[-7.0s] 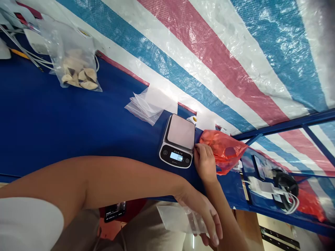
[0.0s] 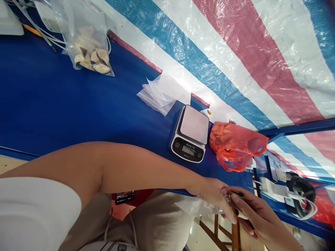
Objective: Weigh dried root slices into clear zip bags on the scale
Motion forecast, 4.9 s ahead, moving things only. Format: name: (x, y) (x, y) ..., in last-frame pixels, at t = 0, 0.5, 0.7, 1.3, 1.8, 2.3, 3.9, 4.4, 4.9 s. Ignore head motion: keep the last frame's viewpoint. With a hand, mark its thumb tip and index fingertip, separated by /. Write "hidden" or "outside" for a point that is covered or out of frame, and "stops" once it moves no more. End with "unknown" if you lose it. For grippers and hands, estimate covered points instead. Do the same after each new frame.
clear zip bag: hidden (201, 207) (201, 207) (201, 207) (202, 205) (202, 206) hidden hidden (206, 125)
handful of dried root slices: (237, 208) (239, 211) (237, 214) (194, 205) (195, 203) (197, 204) hidden hidden (198, 117)
right hand: (230, 192)/(221, 191) (231, 199)/(221, 193) (232, 200)/(222, 195) (231, 189)/(227, 190) (233, 198)/(227, 186) (234, 201)/(231, 190) unknown

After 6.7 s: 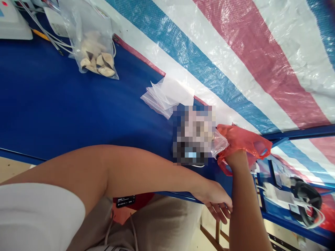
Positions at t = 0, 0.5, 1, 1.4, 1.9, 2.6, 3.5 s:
dark-edged dried root slice: hidden hidden hidden (251, 194) (233, 183) (243, 157) (261, 192)
left hand: (232, 216)/(232, 213) (232, 217)/(233, 215) (234, 216)/(233, 212) (245, 211)/(239, 203) (232, 188)/(232, 190) (223, 189)/(227, 183) (196, 233)/(207, 242)
right hand: (222, 145)/(223, 136) (227, 145)/(227, 141) (239, 151)/(241, 155) (240, 182)/(243, 184) (234, 188)/(236, 191) (246, 159)/(239, 166) (260, 195)/(255, 201)

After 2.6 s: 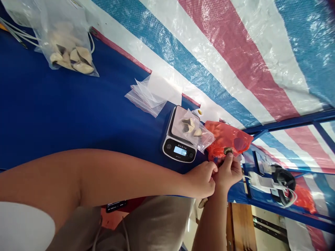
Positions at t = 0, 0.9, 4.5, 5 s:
dark-edged dried root slice: (229, 151) (245, 182) (190, 133) (192, 130)
left hand: (211, 183)/(215, 177) (188, 227)/(198, 235) unknown
right hand: (231, 153)/(225, 160) (244, 184)/(240, 191) (199, 137)/(190, 135) (200, 137)/(191, 132)

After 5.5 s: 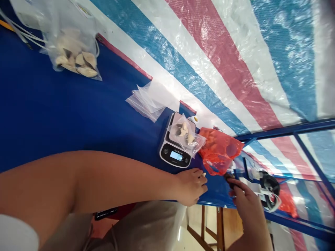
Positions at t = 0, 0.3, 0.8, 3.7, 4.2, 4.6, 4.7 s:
clear zip bag: (186, 136) (186, 136) (186, 136) (186, 136) (186, 136) (183, 128) (185, 129)
dark-edged dried root slice: (229, 177) (233, 168) (238, 154) hidden hidden hidden hidden
left hand: (201, 197)/(203, 189) (200, 198)/(203, 189) (199, 198)/(204, 188) (199, 208)/(197, 207) (197, 206)/(193, 206) (191, 207)/(198, 206) (193, 205)/(197, 204)
right hand: (235, 185)/(228, 182) (237, 172)/(230, 171) (238, 155)/(234, 150) (224, 179)/(225, 181) unknown

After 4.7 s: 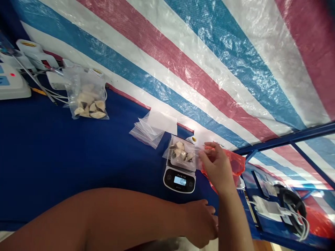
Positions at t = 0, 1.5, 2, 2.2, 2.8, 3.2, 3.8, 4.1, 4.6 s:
clear zip bag: (183, 152) (75, 108) (49, 85) (52, 83) stops
handful of dried root slices: (181, 151) (60, 116) (52, 98) stops
right hand: (197, 148)/(201, 143) (82, 78)/(89, 75) (33, 43)/(39, 48) (96, 70)/(90, 69) outside (123, 237)/(129, 223) (107, 230)/(121, 210) (109, 233)/(121, 217) (226, 170)/(219, 180)

